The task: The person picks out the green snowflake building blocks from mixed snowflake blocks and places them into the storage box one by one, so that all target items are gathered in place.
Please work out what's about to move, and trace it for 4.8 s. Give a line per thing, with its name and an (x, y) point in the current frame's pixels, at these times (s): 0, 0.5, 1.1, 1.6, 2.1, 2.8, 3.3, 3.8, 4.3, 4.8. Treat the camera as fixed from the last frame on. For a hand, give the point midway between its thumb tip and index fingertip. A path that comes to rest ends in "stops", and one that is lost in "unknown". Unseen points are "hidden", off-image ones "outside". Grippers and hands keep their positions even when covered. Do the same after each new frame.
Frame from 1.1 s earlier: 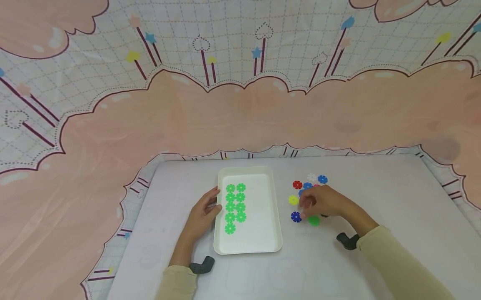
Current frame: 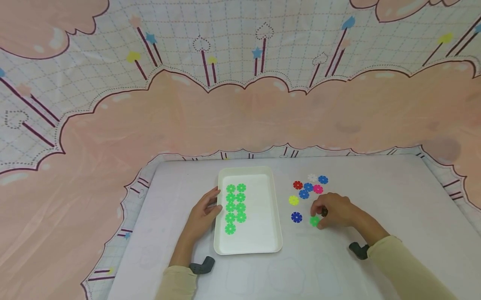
green snowflake block: (316, 221) (316, 221) (313, 220) (302, 220) (288, 216) (260, 214) (246, 218) (241, 224) (241, 228) (241, 229)
right hand: (309, 223) (309, 221) (306, 219) (296, 216) (283, 214) (256, 212) (242, 215) (236, 219) (237, 224) (237, 225)

